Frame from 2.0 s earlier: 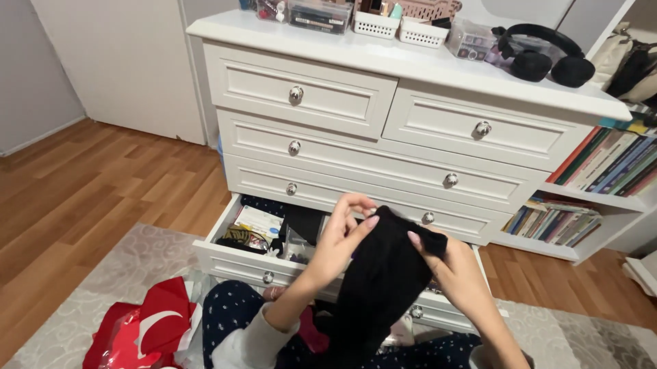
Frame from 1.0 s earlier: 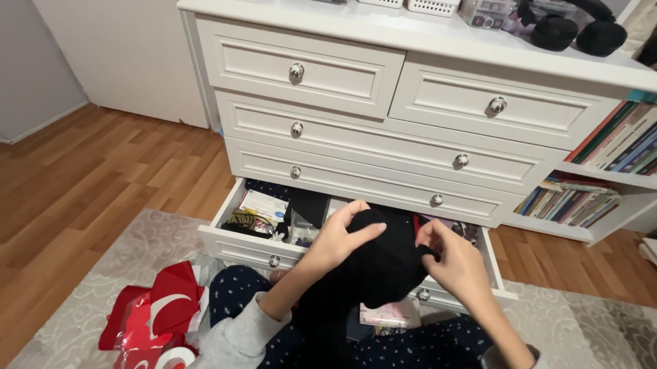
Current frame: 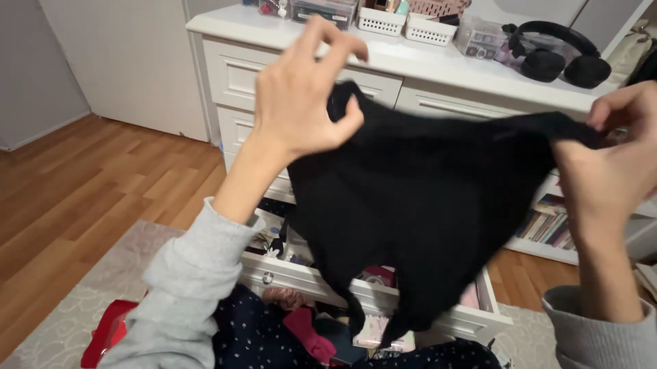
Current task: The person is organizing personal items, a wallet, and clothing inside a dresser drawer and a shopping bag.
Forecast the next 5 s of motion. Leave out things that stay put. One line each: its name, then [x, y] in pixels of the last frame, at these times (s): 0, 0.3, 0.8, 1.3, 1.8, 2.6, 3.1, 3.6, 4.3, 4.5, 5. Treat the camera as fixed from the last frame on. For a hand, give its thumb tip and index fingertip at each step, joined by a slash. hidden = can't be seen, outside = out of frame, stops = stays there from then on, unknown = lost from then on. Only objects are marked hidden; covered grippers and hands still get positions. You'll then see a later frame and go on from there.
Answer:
black leggings: [416, 200] [401, 221] [371, 245] [390, 246] [378, 237] [400, 206] [339, 218] [346, 226] [350, 209] [363, 200] [353, 184]
left hand: [347, 93]/[352, 50] [322, 143]/[341, 139] [326, 182]/[319, 175] [376, 217]/[368, 170] [373, 196]/[385, 151] [368, 124]/[394, 108] [278, 101]/[310, 97] [303, 115]/[331, 111] [329, 106]/[357, 99] [346, 101]/[374, 93] [311, 101]/[340, 94]
right hand: [571, 130]/[597, 122] [526, 172]/[551, 155] [490, 238]/[487, 236] [467, 211]/[466, 206] [414, 226]/[411, 206] [428, 197]/[398, 199] [408, 323]/[388, 285] [390, 284]/[381, 268] [378, 349]/[375, 328] [420, 253]/[377, 252] [404, 257]/[410, 255]

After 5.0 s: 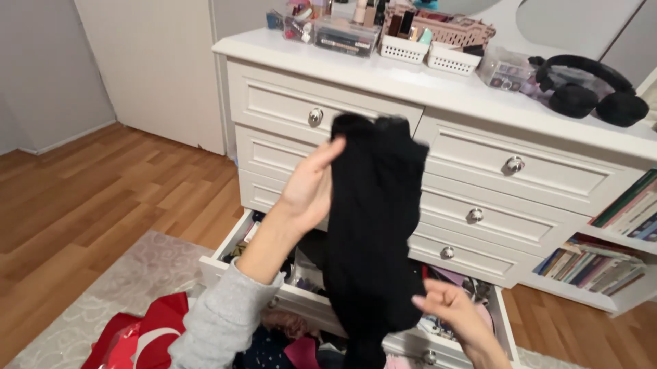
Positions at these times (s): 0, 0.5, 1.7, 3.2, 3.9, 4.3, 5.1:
black leggings: [375, 225] [379, 248] [389, 304] outside outside outside outside
left hand: [340, 139]/[368, 134] [353, 167]/[377, 156] [338, 282]/[336, 254] [292, 342]/[286, 325] outside/[324, 355] outside/[318, 360] outside
right hand: [418, 300]/[425, 299] [430, 302]/[425, 292] [418, 296]/[437, 250] outside/[290, 361] outside outside outside

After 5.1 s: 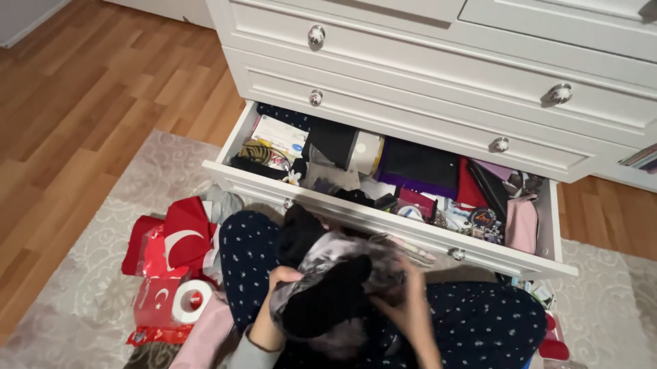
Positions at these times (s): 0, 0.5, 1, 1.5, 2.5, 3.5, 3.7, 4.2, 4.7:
black leggings: [320, 287] [326, 267] [240, 214] [140, 147] [133, 170] stops
grey patterned scarf: [344, 264] [314, 252] [269, 254] [171, 176] [159, 180] stops
rolled yellow and black belt: [262, 155] [262, 155] [262, 155] [262, 155] [262, 155] [251, 144] [262, 134] [298, 135] [342, 200]
cord necklace with round pendant: hidden hidden hidden hidden hidden hidden hidden [335, 177] [397, 255]
left hand: [300, 282]/[329, 272] [288, 273]/[296, 267] [210, 248]/[224, 239] [106, 204]/[75, 191] [263, 167]/[260, 162] [247, 160]/[250, 155] [248, 161]/[244, 155] [296, 170]/[269, 151] [346, 210]/[333, 182]
right hand: [381, 297]/[402, 256] [356, 267]/[338, 260] [235, 298]/[244, 234] [153, 184]/[147, 172] [299, 167]/[294, 164] [259, 147]/[255, 127] [271, 134]/[266, 116] [320, 131]/[322, 115] [368, 196]/[361, 187]

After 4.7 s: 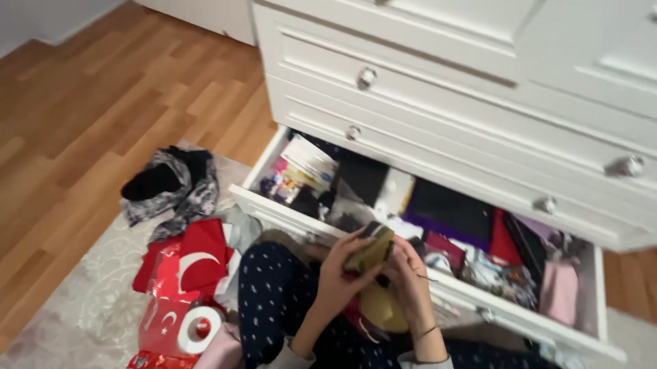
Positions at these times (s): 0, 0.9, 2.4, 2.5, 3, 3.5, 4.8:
rolled yellow and black belt: [370, 250] [385, 315] stops
cord necklace with round pendant: [426, 323] outside [344, 320] [339, 338] [282, 300] [306, 284] [294, 312]
red plastic shopping bag: [166, 318] [166, 318] [166, 318] [166, 318] [166, 318] [168, 316] [151, 318]
left hand: [377, 269]/[366, 236] [422, 342]/[419, 304] [334, 338]/[341, 333] [324, 355]/[324, 346] [214, 316]/[222, 331] [213, 269]/[214, 256] [226, 359]/[216, 351]
right hand: [399, 250]/[391, 238] [458, 320]/[443, 307] [378, 319]/[367, 291] [345, 322]/[345, 297] [280, 307]/[271, 304] [306, 290]/[299, 288] [292, 320]/[289, 320]

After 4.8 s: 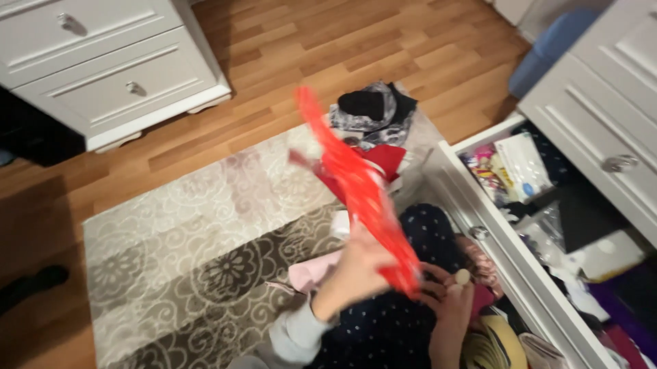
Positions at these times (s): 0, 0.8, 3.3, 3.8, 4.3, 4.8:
cord necklace with round pendant: [462, 277] [559, 368] hidden hidden hidden hidden
red plastic shopping bag: [361, 195] [550, 354] outside outside outside outside
left hand: [404, 265]/[405, 254] [544, 351]/[552, 342] outside outside outside outside
right hand: [458, 281]/[450, 278] outside unknown

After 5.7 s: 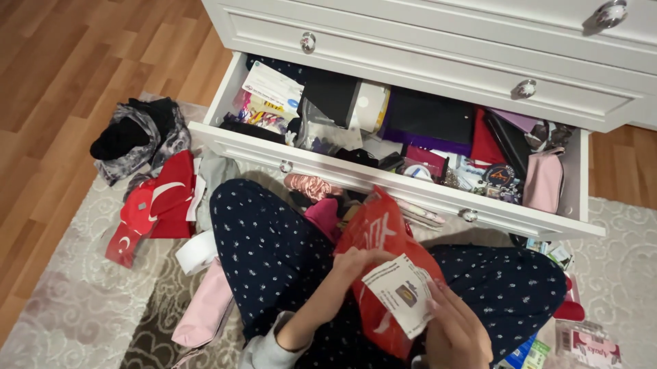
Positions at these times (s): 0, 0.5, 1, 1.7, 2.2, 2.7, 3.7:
white paper receipt: [402, 294] [393, 301] [379, 272] [399, 279] [427, 295] [378, 277] [387, 264]
left hand: [367, 261]/[396, 258] [403, 332]/[412, 264] [331, 245]/[358, 242] [382, 280]/[372, 235] [398, 302]/[419, 279] [273, 229]/[301, 220] [281, 241]/[296, 227]
right hand: [436, 309]/[434, 302] [414, 309]/[426, 305] unknown

